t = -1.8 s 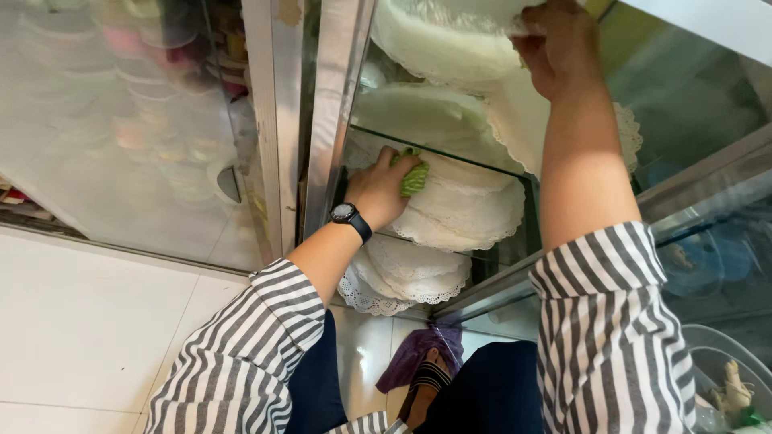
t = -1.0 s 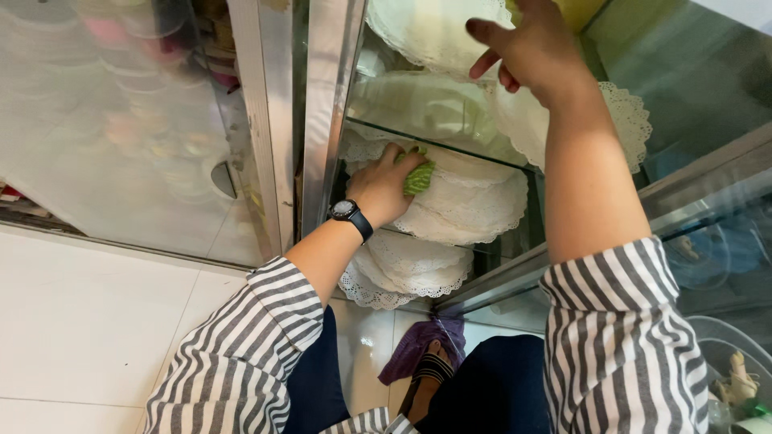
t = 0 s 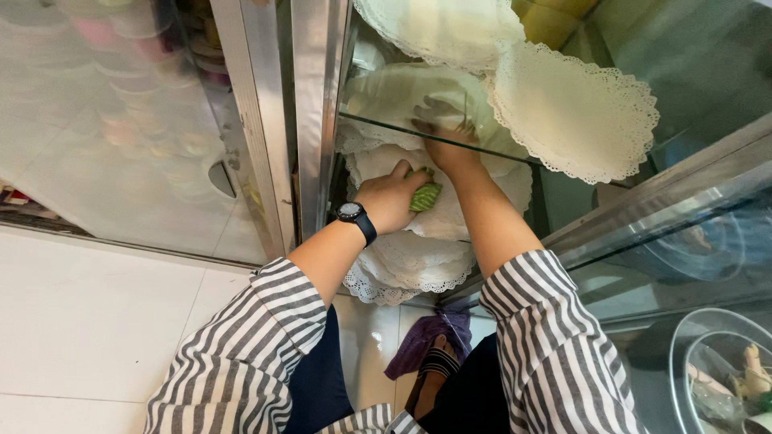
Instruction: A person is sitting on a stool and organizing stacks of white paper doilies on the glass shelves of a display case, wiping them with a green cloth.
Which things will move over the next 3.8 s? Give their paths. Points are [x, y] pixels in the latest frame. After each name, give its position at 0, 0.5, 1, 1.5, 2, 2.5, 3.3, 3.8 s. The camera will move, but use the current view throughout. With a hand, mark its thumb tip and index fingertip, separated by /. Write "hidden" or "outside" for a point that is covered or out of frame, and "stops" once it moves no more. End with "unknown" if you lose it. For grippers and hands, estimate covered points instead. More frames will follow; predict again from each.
green striped cloth: [423, 195] [426, 208] [462, 193] [448, 201] [451, 207] [416, 165] [422, 174] [445, 198]
white paper doily: [413, 115] [413, 122] [450, 179] [446, 185] [444, 186] [439, 186] stops
left hand: [414, 207]/[425, 180] [416, 221]/[442, 195] [464, 216]/[475, 174] [451, 218]/[457, 187] [452, 220]/[461, 195] [409, 180]/[419, 148] [414, 192]/[423, 158] [442, 214]/[454, 186]
right hand: [406, 125]/[449, 104] [439, 153]/[435, 136] [449, 257]/[440, 258] [489, 213]/[496, 204] [478, 226]/[490, 207] [471, 232]/[484, 199] [469, 233]/[481, 200] [465, 236]/[478, 203]

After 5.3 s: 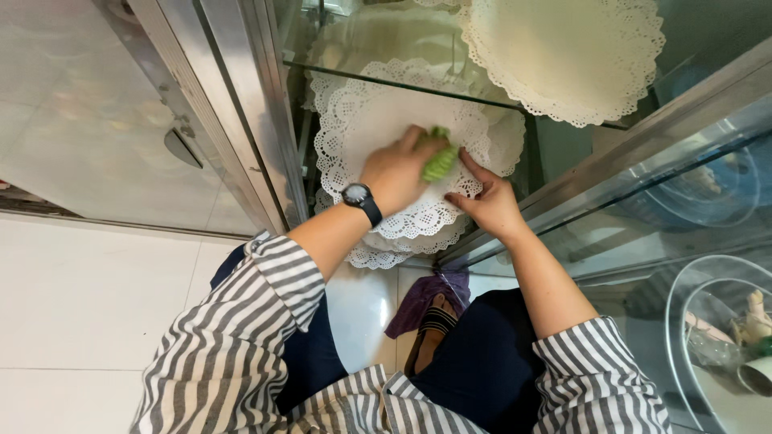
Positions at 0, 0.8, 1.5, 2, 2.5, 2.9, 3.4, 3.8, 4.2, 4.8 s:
green striped cloth: [438, 158] [412, 133] [388, 112] [392, 112] [391, 114] [375, 98] [371, 95] [358, 87] [347, 79] [439, 154]
white paper doily: [403, 148] [471, 148] outside outside outside stops
white paper doily: hidden hidden [407, 91] [407, 91] [407, 91] [407, 91] [416, 94] [404, 65] [401, 104] [397, 148]
left hand: [431, 175]/[450, 143] [384, 129]/[375, 91] [388, 131]/[389, 87] [389, 132]/[392, 89] [391, 134]/[393, 92] [388, 111]/[369, 70] [381, 84]/[347, 51] [363, 85]/[329, 54] [351, 76]/[318, 48] [437, 168]/[434, 134]
right hand: [449, 194]/[465, 150] [565, 135]/[565, 119] outside outside outside [424, 186]/[419, 179] [450, 143]/[454, 124] [406, 105]/[415, 73] [465, 157]/[428, 137] [490, 182]/[485, 141]

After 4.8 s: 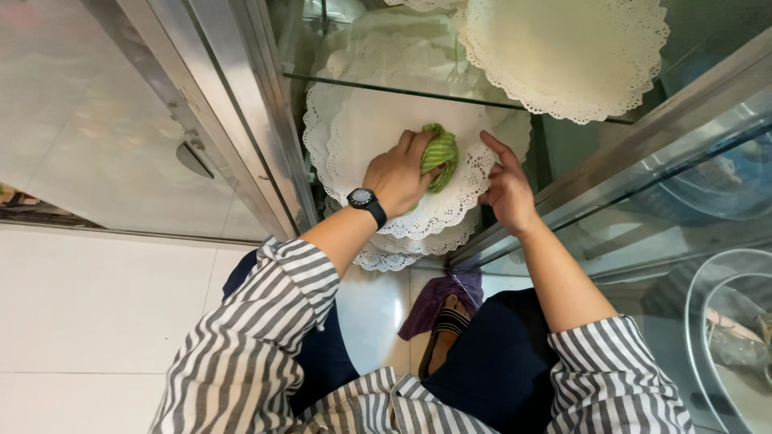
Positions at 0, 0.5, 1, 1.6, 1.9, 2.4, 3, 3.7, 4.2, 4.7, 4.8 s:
green striped cloth: [439, 153] [386, 114] [412, 125] [445, 160] [388, 117] [410, 134] [391, 128] [386, 121] [383, 117] stops
white paper doily: [398, 149] [394, 141] [394, 147] [396, 148] [398, 146] [396, 142] [422, 159] [448, 77] outside outside outside
left hand: [438, 168]/[434, 134] [377, 133]/[377, 93] [402, 148]/[409, 108] [432, 177]/[452, 145] [380, 135]/[384, 97] [407, 157]/[415, 116] [390, 139]/[383, 110] [365, 110]/[360, 99] [384, 127]/[377, 95] stops
right hand: [494, 180]/[487, 139] [444, 176]/[464, 132] [447, 181]/[470, 134] [445, 181]/[470, 133] [444, 187]/[470, 136] [437, 187]/[464, 134] [485, 200]/[478, 197] [533, 48]/outside outside outside outside

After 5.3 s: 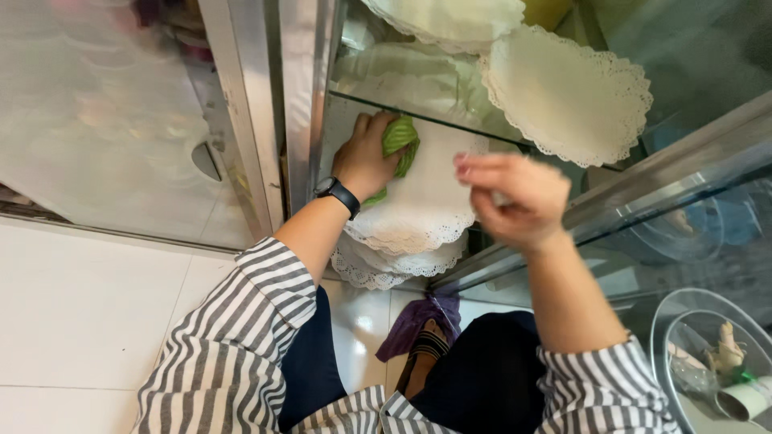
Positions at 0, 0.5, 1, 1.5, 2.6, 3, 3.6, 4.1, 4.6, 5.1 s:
green striped cloth: [399, 139] [408, 154] [416, 145] [451, 192] [404, 145] [407, 146] [453, 169] [395, 144] [447, 189] [428, 170]
white paper doily: [408, 166] [400, 168] [405, 167] [395, 176] [404, 187] [401, 187] [404, 164] [407, 161] [401, 164] [398, 162]
left hand: [405, 145]/[395, 120] [411, 161]/[405, 134] [413, 168]/[418, 123] [442, 206]/[457, 174] [396, 167]/[405, 123] [398, 167]/[406, 124] [444, 187]/[458, 148] [393, 159]/[391, 123] [432, 201]/[452, 175] [415, 188]/[429, 155]
right hand: [471, 181]/[459, 182] [451, 196]/[471, 178] [472, 192]/[486, 179] [457, 202]/[474, 179] [463, 191]/[470, 186] [450, 195]/[472, 172] [460, 188]/[473, 163] [446, 206]/[463, 171] [440, 204]/[447, 179] [441, 207]/[454, 171]

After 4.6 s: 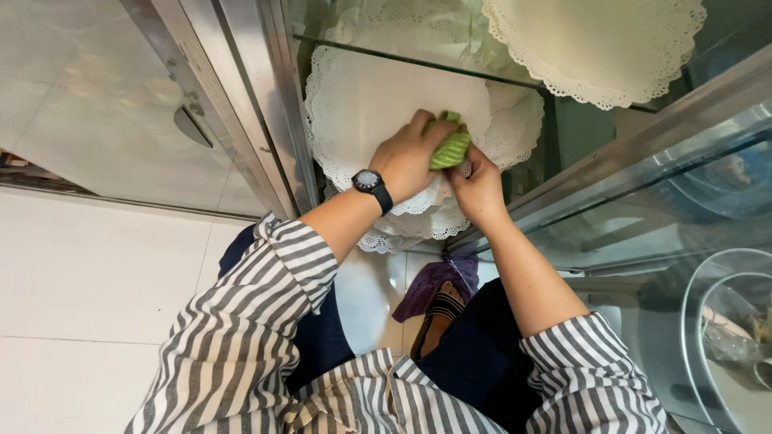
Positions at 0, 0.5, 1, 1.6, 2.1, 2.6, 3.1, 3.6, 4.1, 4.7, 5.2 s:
green striped cloth: [450, 145] [430, 124] [392, 95] [429, 123] [390, 93] [390, 94] [391, 95] [381, 88] [384, 89] stops
white paper doily: [399, 119] [397, 117] [398, 116] [398, 118] [400, 119] [400, 120] [400, 120] [442, 151] [481, 65] outside outside
left hand: [434, 159]/[455, 128] [416, 145]/[430, 107] [382, 121]/[390, 75] [416, 146]/[433, 105] [383, 117]/[388, 72] [381, 117]/[388, 75] [381, 116]/[390, 74] [380, 112]/[377, 68] [370, 133]/[365, 114] [383, 114]/[385, 69] [380, 113]/[384, 69]
right hand: [446, 162]/[453, 133] [446, 166]/[460, 123] [446, 165]/[476, 114] [448, 165]/[496, 108] [467, 153]/[487, 117] [464, 152]/[489, 121] [468, 148]/[474, 144] [547, 151]/[556, 151] [618, 59]/[611, 50] outside outside

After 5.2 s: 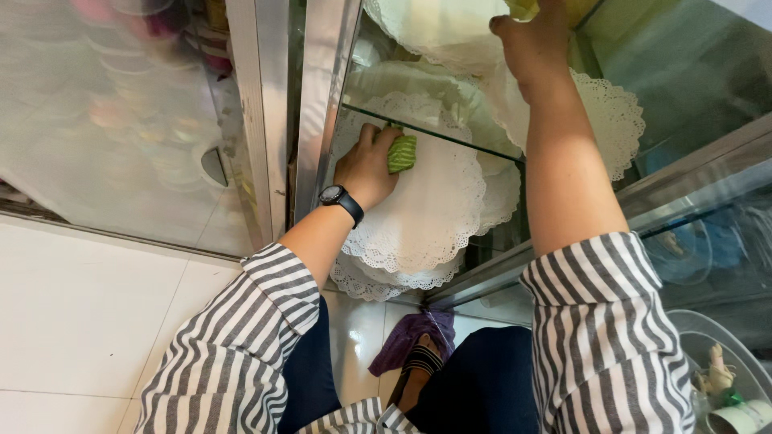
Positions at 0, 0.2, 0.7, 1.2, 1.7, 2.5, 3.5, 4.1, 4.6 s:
green striped cloth: [402, 152] [403, 153] [401, 153] [403, 145] [426, 194] [435, 202] [433, 193] [395, 160] [454, 213]
white paper doily: [437, 22] [436, 22] [434, 21] [461, 53] hidden hidden hidden hidden hidden
left hand: [393, 170]/[400, 135] [396, 172]/[402, 137] [393, 172]/[401, 136] [399, 162]/[398, 128] [412, 210]/[428, 181] [422, 216]/[443, 189] [417, 208]/[441, 179] [387, 178]/[396, 145] [440, 226]/[465, 199]
right hand: [495, 20]/outside [450, 76]/[467, 38] [442, 46]/[446, 37] [477, 193]/[479, 187] [455, 215]/[479, 182] [458, 209]/[475, 184] [459, 208]/[476, 186] [449, 212]/[482, 230] [475, 206]/[474, 211]

